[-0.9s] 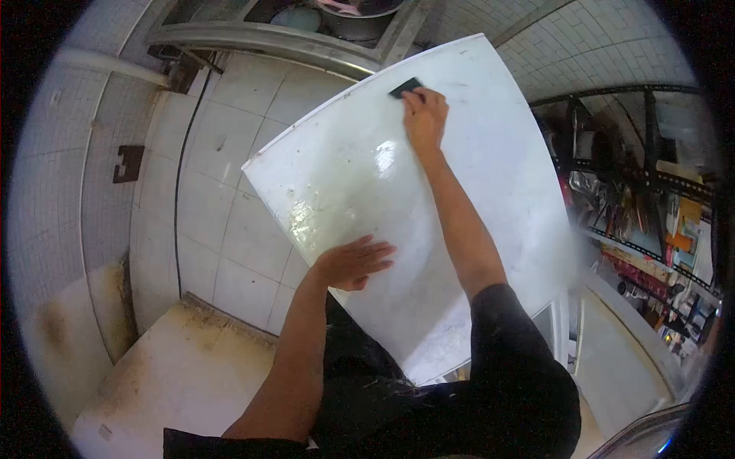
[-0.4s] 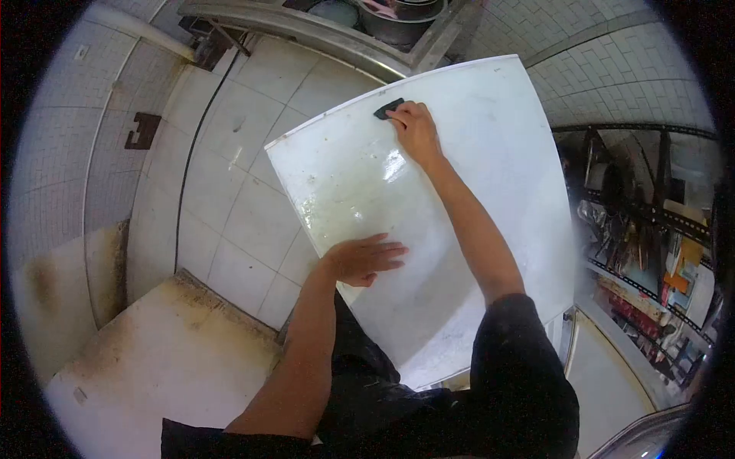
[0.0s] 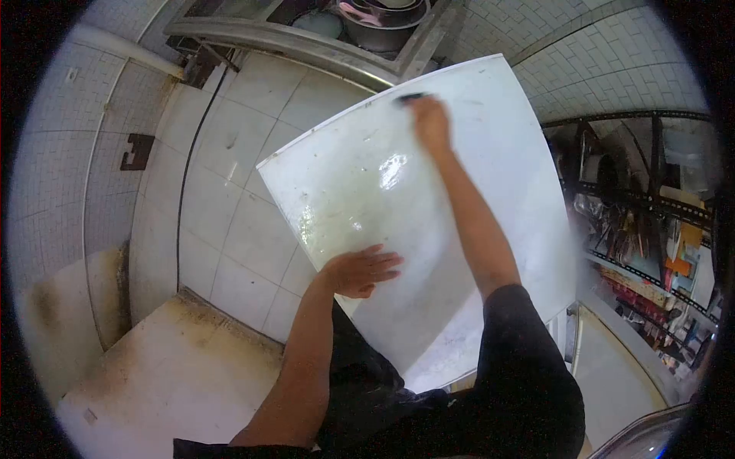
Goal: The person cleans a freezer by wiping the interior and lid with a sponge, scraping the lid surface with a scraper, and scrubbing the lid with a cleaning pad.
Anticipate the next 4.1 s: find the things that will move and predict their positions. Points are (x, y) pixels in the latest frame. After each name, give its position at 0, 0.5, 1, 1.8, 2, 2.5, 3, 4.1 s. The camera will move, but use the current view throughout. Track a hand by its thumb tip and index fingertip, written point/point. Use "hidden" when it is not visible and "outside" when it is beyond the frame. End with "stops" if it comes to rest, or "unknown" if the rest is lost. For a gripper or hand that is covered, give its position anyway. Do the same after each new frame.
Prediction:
dark green scouring pad: (411, 100) (455, 86) (482, 74) (464, 80) (283, 155) (259, 189) (319, 181) (571, 242)
right hand: (415, 105)/(409, 106) (458, 91)/(445, 97) (484, 80)/(482, 77) (454, 87)/(454, 88) (290, 164)/(291, 160) (261, 199)/(266, 201) (329, 188)/(334, 190) (565, 240)/(568, 241)

